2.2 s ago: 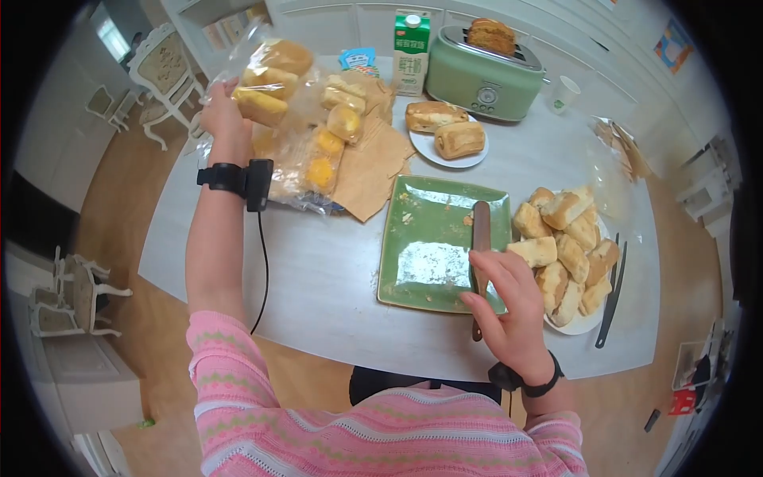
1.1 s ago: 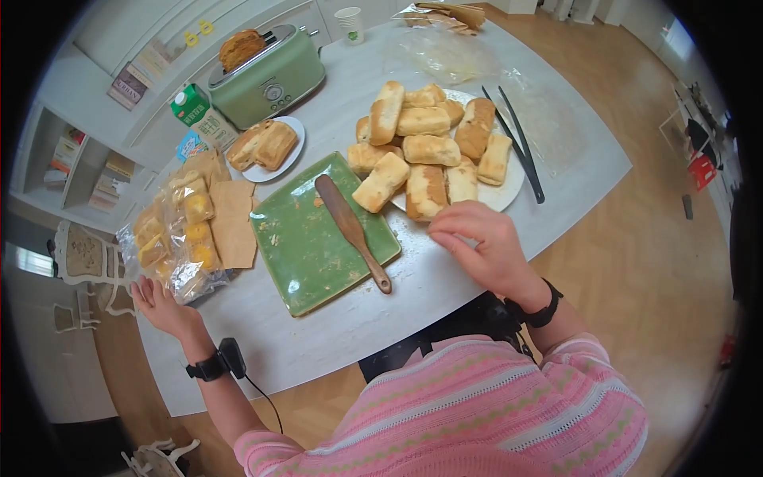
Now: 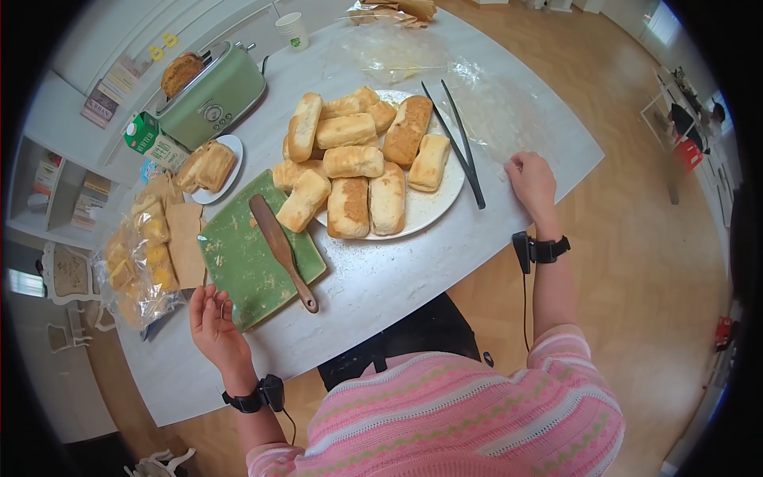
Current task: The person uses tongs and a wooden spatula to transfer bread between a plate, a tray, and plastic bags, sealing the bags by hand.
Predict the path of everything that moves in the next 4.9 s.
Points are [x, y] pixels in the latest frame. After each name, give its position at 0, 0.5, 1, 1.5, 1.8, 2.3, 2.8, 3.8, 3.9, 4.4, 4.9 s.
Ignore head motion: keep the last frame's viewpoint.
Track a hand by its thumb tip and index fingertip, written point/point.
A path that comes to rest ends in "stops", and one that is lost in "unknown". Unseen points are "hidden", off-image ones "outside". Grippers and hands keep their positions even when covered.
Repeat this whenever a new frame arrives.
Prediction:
clear printed plastic bag: [495, 117] [502, 121] [364, 197] [312, 243] [313, 243] [283, 249] [270, 305] [223, 296] [225, 291] [236, 272] [241, 271]
black tongs: [458, 145] [458, 145] [458, 145] [458, 145] [487, 152] [446, 149] [326, 216] [257, 253] [252, 257] [257, 259] [268, 253]
left hand: [207, 302]/[199, 287] [216, 324]/[212, 312] [309, 319]/[301, 280] [299, 299]/[304, 275] [300, 302]/[310, 287] [279, 317]/[282, 308] [253, 348]/[259, 344] [263, 315]/[240, 298] [259, 312]/[238, 296] [253, 316]/[243, 301] [222, 311]/[218, 308]
right hand: [508, 168]/[515, 162] [555, 150]/[559, 147] [442, 244]/[440, 243] [451, 196]/[457, 169] [486, 162]/[502, 148] [449, 190]/[450, 159] [324, 274]/[321, 245] [262, 304]/[258, 279] [262, 306]/[255, 280] [271, 303]/[262, 279] [279, 296]/[274, 274]

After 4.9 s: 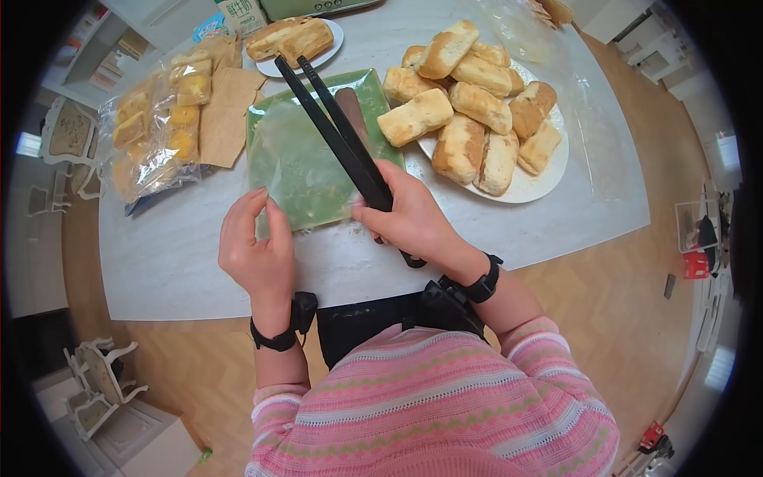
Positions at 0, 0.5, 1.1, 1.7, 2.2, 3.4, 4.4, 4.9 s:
black tongs: [352, 155] [567, 188] [581, 245] [580, 234] [566, 226] [569, 221] [566, 215] [560, 229]
small pale bread roll: [539, 148] [539, 148] [539, 148] [544, 141] [541, 137] [541, 132] stops
left hand: [268, 204]/[266, 197] [292, 195]/[290, 188] [302, 202]/[300, 193] [303, 205]/[302, 196] stops
right hand: [360, 210]/[357, 181] [558, 218]/[539, 197] [589, 254]/[565, 254] [589, 247]/[572, 249] [571, 249]/[558, 237] [573, 234]/[560, 231] [559, 251]/[568, 222] [561, 262]/[557, 235]

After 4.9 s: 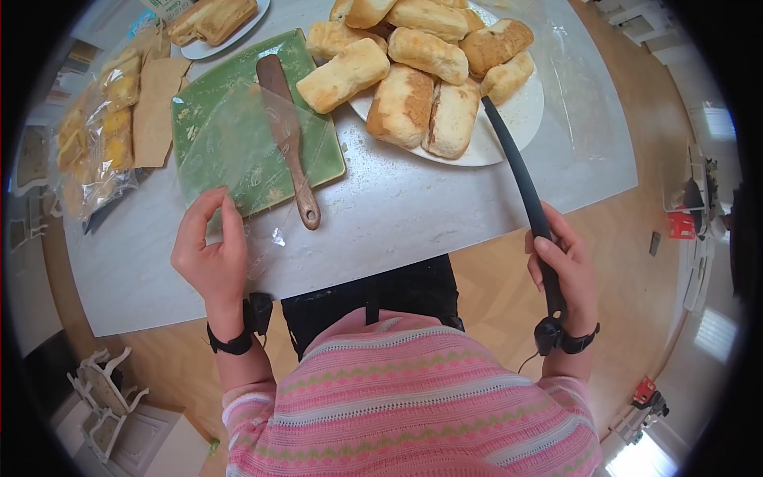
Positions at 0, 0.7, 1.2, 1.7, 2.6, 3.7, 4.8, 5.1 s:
clear printed plastic bag: [242, 155] [243, 154] [241, 155] [232, 161] [224, 183] [219, 178] [235, 173] [233, 172]
black tongs: [533, 205] [534, 192] [497, 172] [498, 172] [323, 217] [306, 208] [391, 191] [394, 190]
pale bread roll: [428, 55] [428, 55] [428, 49] [421, 26] [243, 135] [229, 142] [231, 134] [232, 135]
left hand: [224, 202]/[222, 196] [228, 201]/[227, 195] [226, 202]/[224, 193] [219, 193]/[216, 186] [260, 202]/[257, 215] [237, 203]/[238, 213] [221, 204]/[223, 214] [222, 202]/[223, 210]
right hand: [537, 240]/[532, 203] [560, 215]/[527, 200] [516, 178]/[487, 169] [512, 225]/[494, 174] [343, 248]/[326, 216] [340, 244]/[326, 207] [400, 226]/[388, 187] [407, 236]/[400, 190]

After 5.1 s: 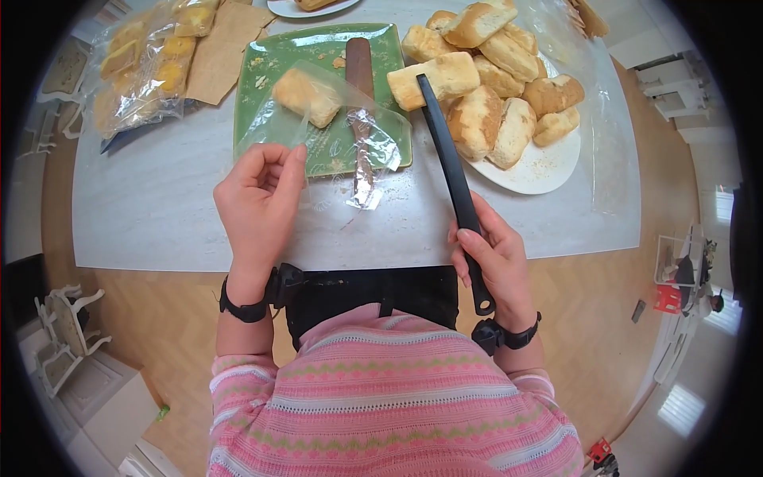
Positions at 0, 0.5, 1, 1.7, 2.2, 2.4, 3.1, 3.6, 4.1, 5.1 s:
clear printed plastic bag: [320, 126] [300, 129] [288, 140] [275, 132] [269, 134] [273, 134] [262, 141] [284, 127] [295, 126] [283, 128]
black tongs: [457, 191] [415, 227] [379, 222] [385, 201] [412, 190] [439, 175] [375, 176] [509, 139] [593, 111] [588, 86]
pale bread roll: [306, 97] [299, 99] [280, 103] [268, 95] [262, 94] [265, 93] [244, 96] [265, 88] [271, 87] [265, 91]
long pale bread roll: [433, 80] [361, 140] [316, 142] [309, 125] [311, 126] [311, 126] [261, 127] stops
right hand: [461, 233]/[458, 193] [449, 285]/[431, 238] [407, 259]/[389, 221] [419, 241]/[402, 201] [470, 250]/[453, 198] [480, 230]/[469, 180] [412, 222]/[401, 180] [534, 196]/[515, 153] [602, 119]/[584, 109] [599, 94]/[580, 85]

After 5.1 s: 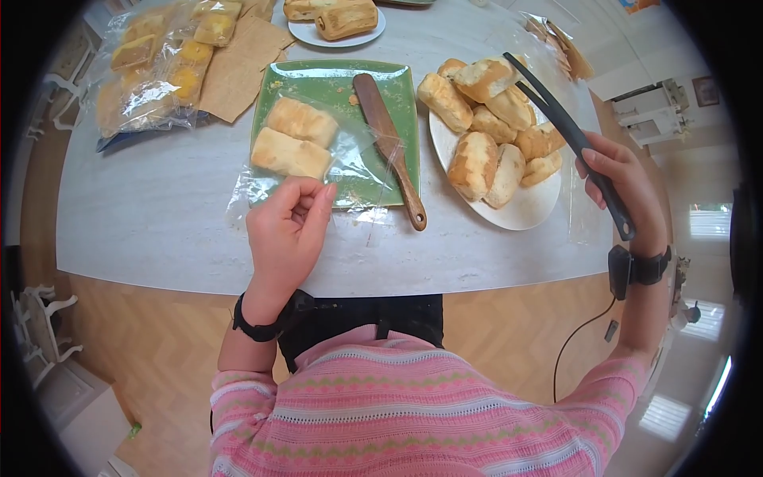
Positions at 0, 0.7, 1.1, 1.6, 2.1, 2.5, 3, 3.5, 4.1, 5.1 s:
clear printed plastic bag: [317, 161] [313, 169] [302, 174] [303, 174] [307, 177] [303, 181] [301, 177] [324, 175] [336, 172] [335, 156]
black tongs: [577, 143] [479, 231] [443, 245] [434, 255] [414, 263] [394, 269] [371, 253] [527, 185] [539, 158] [526, 149]
pale bread roll: [300, 122] [301, 118] [304, 120] [307, 118] [307, 115] [303, 115] [311, 114] [314, 114] [314, 114] [322, 114]
long pale bread roll: [290, 155] [292, 151] [291, 155] [287, 151] [286, 142] [291, 148] [295, 147] [299, 145] [299, 145] [306, 143]
large browned filled bread roll: [488, 79] [389, 167] [364, 181] [346, 190] [323, 193] [302, 196] [272, 191] [287, 188] [301, 186] [298, 178]
left hand: [330, 191]/[322, 194] [340, 184]/[334, 190] [337, 196]/[331, 195] [345, 211]/[342, 197] [312, 231]/[296, 218] [324, 234]/[323, 227] [318, 238]/[317, 232] [319, 250]/[316, 231] [305, 226]/[309, 182] [309, 212]/[312, 199]
right hand: [586, 151]/[570, 141] [510, 273]/[492, 235] [479, 290]/[462, 251] [471, 293]/[449, 261] [450, 303]/[428, 267] [432, 305]/[411, 270] [414, 283]/[391, 252] [533, 230]/[535, 190] [534, 172]/[559, 148] [549, 185]/[578, 161]

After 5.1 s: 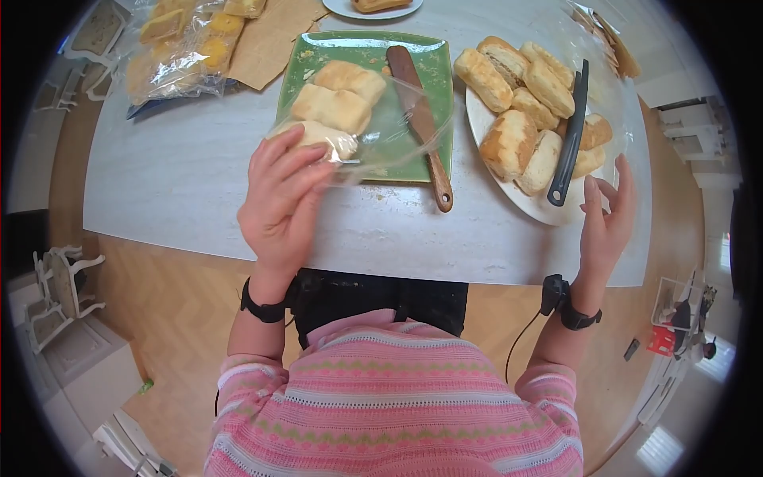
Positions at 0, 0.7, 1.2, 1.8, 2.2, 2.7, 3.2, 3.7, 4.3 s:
clear printed plastic bag: [355, 122] [322, 142] [304, 136] [322, 223] [332, 210] [341, 224] [338, 232] [343, 235] [316, 253]
pale bread roll: [349, 82] [369, 125] [273, 124] [297, 219] [299, 221] [301, 233] [301, 234] [303, 237] [277, 247]
long pale bread roll: [330, 110] [337, 147] [290, 162] [333, 235] [342, 219] [347, 237] [344, 238] [340, 240] [314, 253]
large browned filled bread roll: [314, 142] [260, 180] [293, 203] [370, 269] [376, 232] [383, 250] [377, 245] [370, 250] [342, 267]
left hand: [325, 179]/[328, 165] [201, 196]/[215, 164] [368, 246]/[371, 229] [257, 206]/[200, 161] [242, 196]/[267, 179] [257, 198]/[273, 182] [253, 199]/[257, 206] [279, 211]/[258, 213] [248, 230]/[232, 213]
right hand: [589, 178]/[622, 156] [392, 258]/[398, 174] [347, 225]/[341, 156] [457, 186]/[377, 177] [454, 183]/[411, 156] [429, 202]/[430, 186] [444, 220]/[437, 233] [463, 257]/[443, 195] [386, 240]/[387, 232]

